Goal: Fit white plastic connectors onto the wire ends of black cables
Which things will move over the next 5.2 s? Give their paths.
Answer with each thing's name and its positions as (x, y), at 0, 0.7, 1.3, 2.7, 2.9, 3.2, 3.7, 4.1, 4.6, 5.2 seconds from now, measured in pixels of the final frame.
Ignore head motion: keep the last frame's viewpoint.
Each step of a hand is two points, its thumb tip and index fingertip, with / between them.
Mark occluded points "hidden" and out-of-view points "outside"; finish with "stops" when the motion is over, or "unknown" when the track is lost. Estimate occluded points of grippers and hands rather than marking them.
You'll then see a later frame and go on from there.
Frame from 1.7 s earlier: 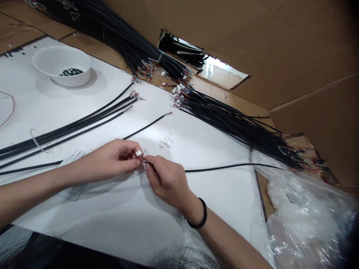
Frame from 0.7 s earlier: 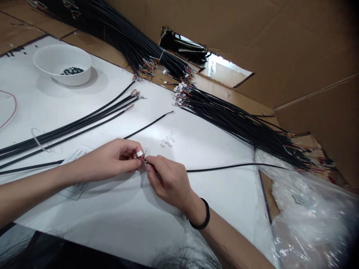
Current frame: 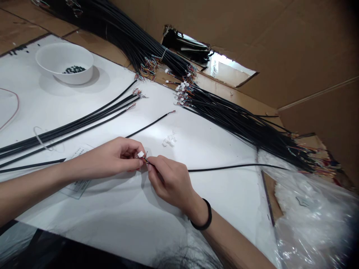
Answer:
left hand: (144, 164)/(142, 167) (145, 163)/(141, 167) (145, 163)/(142, 168) (143, 151)/(149, 159) (143, 151)/(148, 159) (143, 151)/(149, 159) (144, 152)/(148, 160) (144, 153)/(148, 162) (143, 153)/(148, 163) (142, 156)/(148, 165)

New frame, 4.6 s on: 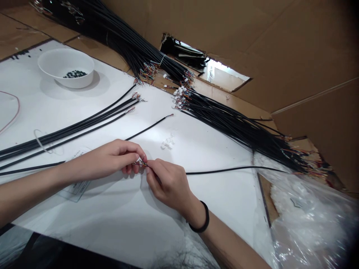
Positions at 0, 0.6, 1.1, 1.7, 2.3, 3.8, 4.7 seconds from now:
left hand: (142, 156)/(147, 165) (141, 158)/(146, 167) (140, 158)/(145, 168) (139, 159)/(145, 169) (139, 160)/(145, 169) (140, 163)/(141, 171) (140, 164)/(141, 170)

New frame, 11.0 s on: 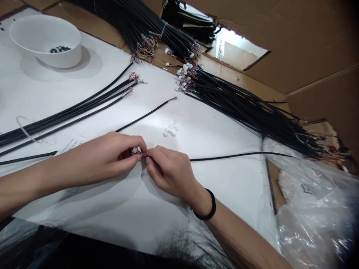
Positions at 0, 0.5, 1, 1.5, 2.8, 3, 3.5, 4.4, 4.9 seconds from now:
black cable with colored wire ends: (222, 157) (220, 157) (221, 157) (221, 157) (218, 157) (219, 157) (221, 157) (239, 160) (241, 160)
small white plastic connector: (135, 149) (135, 150) (135, 150) (135, 150) (135, 151) (135, 151) (135, 151) (144, 149) (145, 145)
left hand: (141, 156)/(143, 161) (140, 157)/(139, 163) (141, 157)/(140, 162) (140, 158)/(139, 162) (141, 159)/(138, 162) (140, 159)/(137, 163) (140, 156)/(140, 162) (152, 155)/(135, 171) (151, 162)/(146, 164)
right hand: (149, 158)/(147, 161) (149, 158)/(147, 161) (149, 158)/(147, 161) (149, 158)/(147, 161) (149, 158)/(147, 160) (149, 158)/(146, 160) (149, 158)/(146, 160) (162, 159)/(152, 157) (162, 157)/(154, 155)

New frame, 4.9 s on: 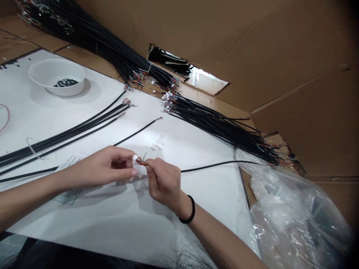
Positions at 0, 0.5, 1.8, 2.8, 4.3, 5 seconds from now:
black cable with colored wire ends: (205, 167) (222, 167) (227, 173) (225, 173) (209, 163) (211, 164)
small white plastic connector: (135, 158) hidden hidden (146, 144) (146, 152) (146, 149)
left hand: (140, 171)/(136, 174) (135, 157)/(136, 158) (154, 150)/(148, 148) (154, 140)/(148, 145) (150, 147)/(144, 160) (148, 144)/(148, 155)
right hand: (149, 167)/(142, 166) (162, 163)/(153, 160) (167, 147)/(158, 152) (156, 153)/(148, 155) (154, 162)/(146, 159) (155, 160)/(147, 160)

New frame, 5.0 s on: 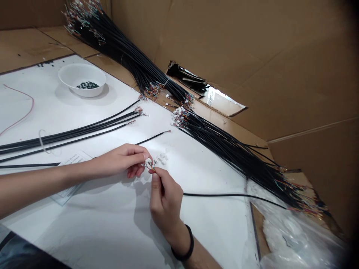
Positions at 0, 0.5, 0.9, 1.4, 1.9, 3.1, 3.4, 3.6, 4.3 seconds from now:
small white plastic connector: (149, 161) (149, 160) (145, 166) (144, 167) (143, 168) (142, 168) (143, 169) (143, 170) (144, 175)
left hand: (151, 157)/(149, 168) (151, 160)/(150, 164) (150, 163)/(141, 171) (149, 163)/(140, 170) (149, 163)/(140, 171) (151, 163)/(138, 172) (151, 163)/(138, 172) (151, 164)/(138, 172) (151, 173)/(140, 180)
right hand: (155, 175)/(147, 173) (158, 174)/(150, 173) (152, 179)/(150, 174) (152, 180)/(148, 180) (147, 181)/(147, 180) (149, 179)/(147, 183) (150, 179)/(146, 182) (151, 178)/(146, 183) (148, 179)/(146, 184)

